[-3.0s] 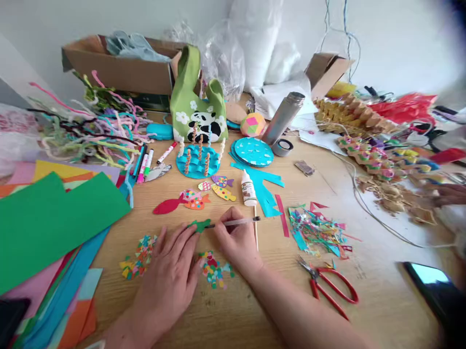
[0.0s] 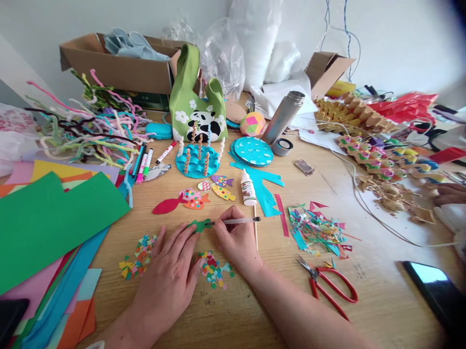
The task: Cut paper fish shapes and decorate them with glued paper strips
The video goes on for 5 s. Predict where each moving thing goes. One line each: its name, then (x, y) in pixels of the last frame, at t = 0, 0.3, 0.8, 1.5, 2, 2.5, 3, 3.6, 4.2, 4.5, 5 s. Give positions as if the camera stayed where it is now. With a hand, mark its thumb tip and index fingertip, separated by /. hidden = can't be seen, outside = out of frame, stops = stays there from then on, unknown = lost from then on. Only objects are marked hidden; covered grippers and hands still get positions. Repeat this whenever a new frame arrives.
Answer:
clear pen with black tip: (235, 221) (235, 222) (235, 222) (234, 220) (235, 221) (238, 222) (239, 224) (228, 235) (224, 231) (232, 234) (231, 231)
left hand: (201, 258)/(201, 235) (202, 257)/(201, 236) (201, 258)/(201, 235) (202, 258)/(201, 236) (202, 257)/(201, 236) (202, 259)/(201, 236) (178, 252)/(181, 232) (195, 269)/(201, 265) (202, 263)/(199, 252) (201, 263)/(198, 246) (200, 268)/(198, 268)
right hand: (216, 221)/(220, 226) (217, 222)/(221, 226) (217, 224)/(222, 227) (216, 220)/(220, 225) (216, 221)/(220, 224) (218, 222)/(223, 227) (221, 215)/(222, 215) (219, 218)/(208, 220) (216, 215)/(209, 220) (220, 218)/(215, 213) (221, 217)/(217, 215)

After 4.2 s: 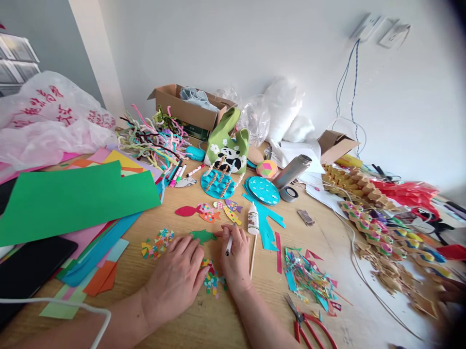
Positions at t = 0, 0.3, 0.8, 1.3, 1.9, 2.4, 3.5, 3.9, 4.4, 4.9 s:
clear pen with black tip: (229, 244) (236, 247) (235, 246) (226, 241) (234, 241) (232, 239) (232, 245) (234, 243) (236, 242) (242, 242)
green paper fish: (203, 236) (203, 236) (203, 236) (203, 236) (199, 235) (201, 239) (203, 239) (203, 238) (205, 238) (216, 230)
left hand: (206, 263)/(205, 254) (207, 262)/(207, 248) (206, 264)/(203, 266) (205, 261)/(204, 265) (188, 232)/(185, 214) (190, 233)/(188, 218) (192, 236)/(191, 221) (192, 235)/(190, 220) (192, 236)/(190, 221) (192, 238)/(193, 225)
right hand: (226, 229)/(219, 232) (230, 231)/(226, 227) (229, 232)/(227, 229) (221, 238)/(220, 225) (221, 237)/(225, 225) (221, 235)/(221, 226) (221, 235)/(223, 226) (223, 237)/(224, 228) (225, 234)/(226, 228) (235, 228)/(236, 226)

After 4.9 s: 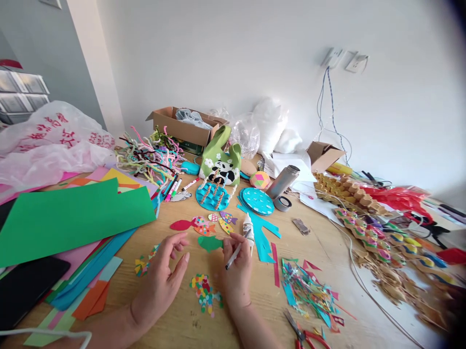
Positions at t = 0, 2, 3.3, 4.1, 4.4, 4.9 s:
clear pen with black tip: (235, 254) (280, 260) hidden (241, 297) stops
green paper fish: (210, 243) (212, 234) stops
red paper fish: (181, 225) (181, 225) (181, 225) (176, 227) (196, 232) (231, 340)
left hand: (185, 252)/(186, 239) (201, 288)/(212, 285) (205, 299)/(212, 294) (203, 296)/(200, 307) (199, 295)/(201, 307) (200, 291)/(199, 303)
right hand: (228, 239)/(229, 238) (275, 239)/(257, 218) (211, 249)/(210, 243) (181, 223)/(180, 222) (201, 231)/(199, 229) (237, 333)/(230, 333)

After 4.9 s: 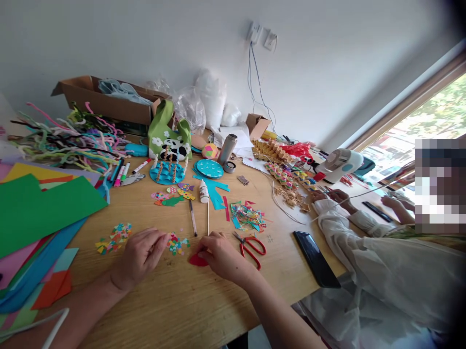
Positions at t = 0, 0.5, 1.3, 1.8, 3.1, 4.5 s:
red paper fish: (199, 260) (197, 269) stops
blue paper offcut with curved edge: (216, 195) (216, 195) (216, 195) hidden (165, 235) (165, 242)
red-handled scissors: (249, 246) (249, 246) (249, 246) (249, 246) (248, 247) (208, 255)
left hand: (166, 237)/(168, 246) (169, 241)/(171, 244) (172, 240)/(174, 242) (173, 240)/(175, 240) (177, 239)/(172, 244) (182, 245)/(182, 243)
right hand: (202, 255)/(197, 257) (214, 200)/(214, 196) unknown

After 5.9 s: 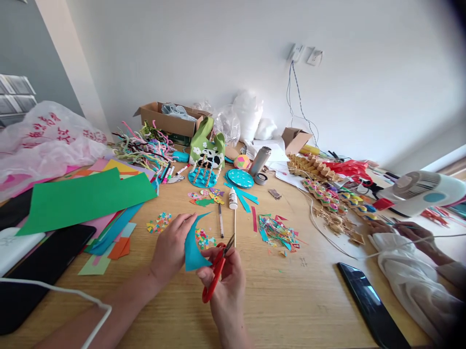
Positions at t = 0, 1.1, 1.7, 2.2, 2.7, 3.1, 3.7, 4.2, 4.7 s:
blue paper offcut with curved edge: (194, 249) (194, 225) (177, 217) (168, 218) (166, 218) (166, 219) stops
red-handled scissors: (218, 268) (227, 247) (226, 255) (198, 260) (195, 259) stops
left hand: (196, 237)/(200, 215) (205, 242)/(201, 245) (199, 226)/(195, 230) (192, 220)/(190, 220) (191, 221)/(187, 219) (193, 222)/(190, 224) (195, 222)/(193, 223) stops
right hand: (199, 264)/(215, 256) (210, 242)/(221, 242) (220, 240)/(213, 247) (190, 246)/(194, 262) (187, 245)/(186, 261) (186, 246)/(186, 260) (187, 247)/(186, 257) (187, 247)/(188, 257) (188, 247)/(190, 259)

